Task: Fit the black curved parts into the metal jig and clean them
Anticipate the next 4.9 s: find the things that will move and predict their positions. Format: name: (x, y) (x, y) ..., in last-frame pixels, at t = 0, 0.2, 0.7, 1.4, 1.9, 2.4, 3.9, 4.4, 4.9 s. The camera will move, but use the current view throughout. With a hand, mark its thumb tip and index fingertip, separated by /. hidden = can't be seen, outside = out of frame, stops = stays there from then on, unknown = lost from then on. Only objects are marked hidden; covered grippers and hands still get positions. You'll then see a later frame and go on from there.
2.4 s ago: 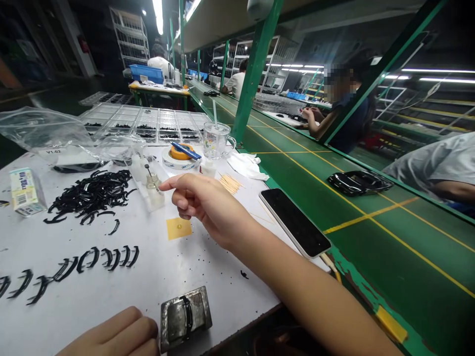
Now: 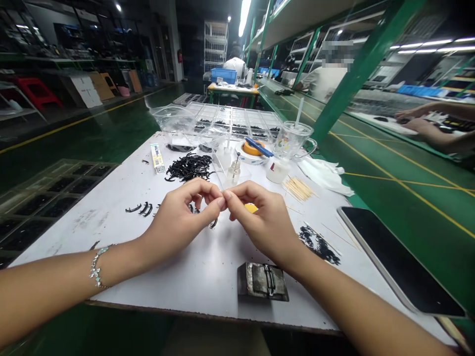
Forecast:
left hand: (224, 198)/(221, 202) (227, 196)/(221, 198) (226, 192)/(220, 199) (218, 195)/(213, 199) (222, 203)/(215, 207) (221, 206)/(217, 211) stops
right hand: (222, 194)/(223, 203) (221, 189)/(223, 199) (215, 192)/(220, 203) outside/(450, 73) (341, 221)/(326, 207) (297, 214)/(297, 225) (279, 232)/(282, 234) (280, 241)/(281, 237) (279, 244)/(280, 240)

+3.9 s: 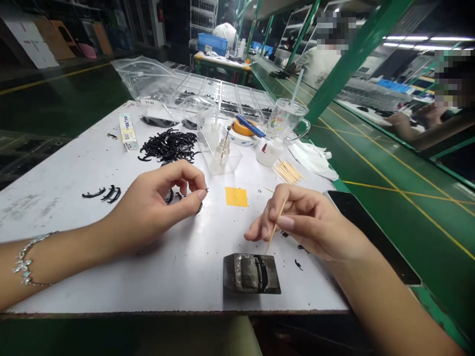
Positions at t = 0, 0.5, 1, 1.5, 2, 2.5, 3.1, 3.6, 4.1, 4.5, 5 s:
wooden toothpick: (277, 222) (276, 233) (275, 234) (365, 253) (306, 270) (297, 266) (297, 267) (297, 269) (260, 198) (256, 194) (282, 209)
right hand: (276, 219)/(279, 221) (277, 230)/(277, 225) (275, 232)/(275, 227) (353, 239)/(379, 247) (298, 264)/(315, 272) (293, 264)/(307, 269) (294, 263)/(308, 271) (297, 256)/(309, 270) (258, 202)/(262, 206) (248, 194)/(251, 200) (285, 206)/(284, 211)

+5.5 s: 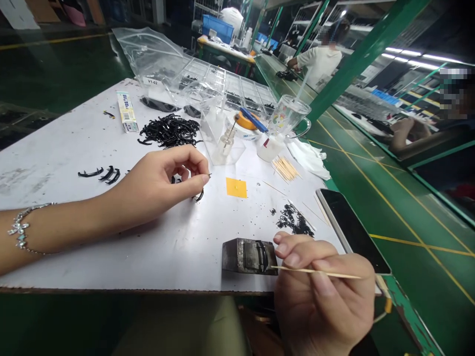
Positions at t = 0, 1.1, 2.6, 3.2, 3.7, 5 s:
wooden toothpick: (315, 272) (310, 273) hidden (269, 192) stops
tiny dark insert piece: (210, 175) (209, 175) (218, 186) hidden hidden hidden
left hand: (207, 179)/(205, 180) (206, 175)/(203, 178) (217, 190)/(211, 195) (248, 248)/(251, 256) (249, 246)/(251, 256) unknown
right hand: (313, 263)/(320, 268) (302, 264)/(318, 273) (285, 200)/(271, 189) (256, 272)/(262, 234) (257, 272)/(264, 240) (254, 284)/(263, 242)

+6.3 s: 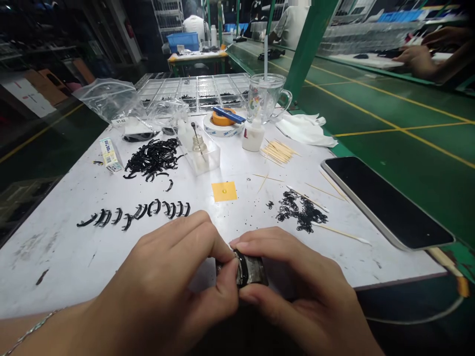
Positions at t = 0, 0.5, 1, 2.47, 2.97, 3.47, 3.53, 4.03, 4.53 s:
metal jig block: (248, 270) (248, 270) (249, 270) (239, 274) stops
left hand: (221, 258)/(225, 270) (219, 256)/(221, 275) (213, 272)/(233, 272) (153, 165)/(167, 165) (254, 208)/(262, 209) outside/(371, 316) (353, 332)/(339, 288) (316, 303)/(307, 269) (305, 299)/(311, 267)

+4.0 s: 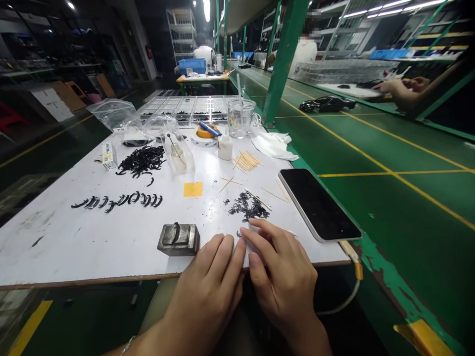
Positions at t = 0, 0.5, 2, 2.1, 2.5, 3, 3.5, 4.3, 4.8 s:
right hand: (254, 249)/(243, 230) (257, 248)/(246, 227) (190, 302)/(181, 312) (182, 296)/(174, 306) (183, 279)/(175, 293) (182, 277)/(167, 274) (178, 242)/(183, 215) (176, 240)/(175, 220) (179, 241)/(178, 223)

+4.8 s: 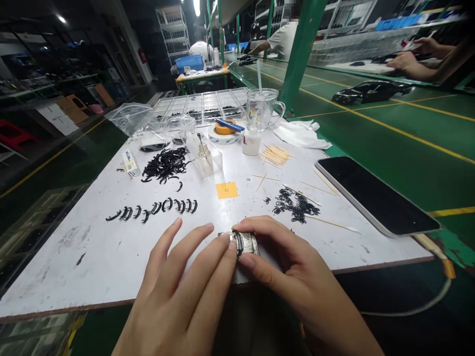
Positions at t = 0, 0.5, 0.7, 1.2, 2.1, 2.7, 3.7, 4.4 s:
metal needle applicator with black knob: (203, 147) (203, 147) (203, 147) (203, 147) (203, 147) (203, 147) (224, 99) (280, 231)
left hand: (216, 281)/(234, 253) (218, 296)/(236, 259) (209, 271)/(229, 255) (206, 264)/(230, 251) (201, 256)/(231, 239) (223, 268)/(223, 225) (227, 264)/(211, 214) (231, 260)/(218, 211)
right hand: (243, 255)/(235, 233) (241, 253)/(233, 232) (241, 253)/(233, 231) (236, 262)/(234, 232) (235, 252)/(233, 233) (256, 235)/(250, 204) (239, 68)/(223, 78) (315, 209)/(301, 220)

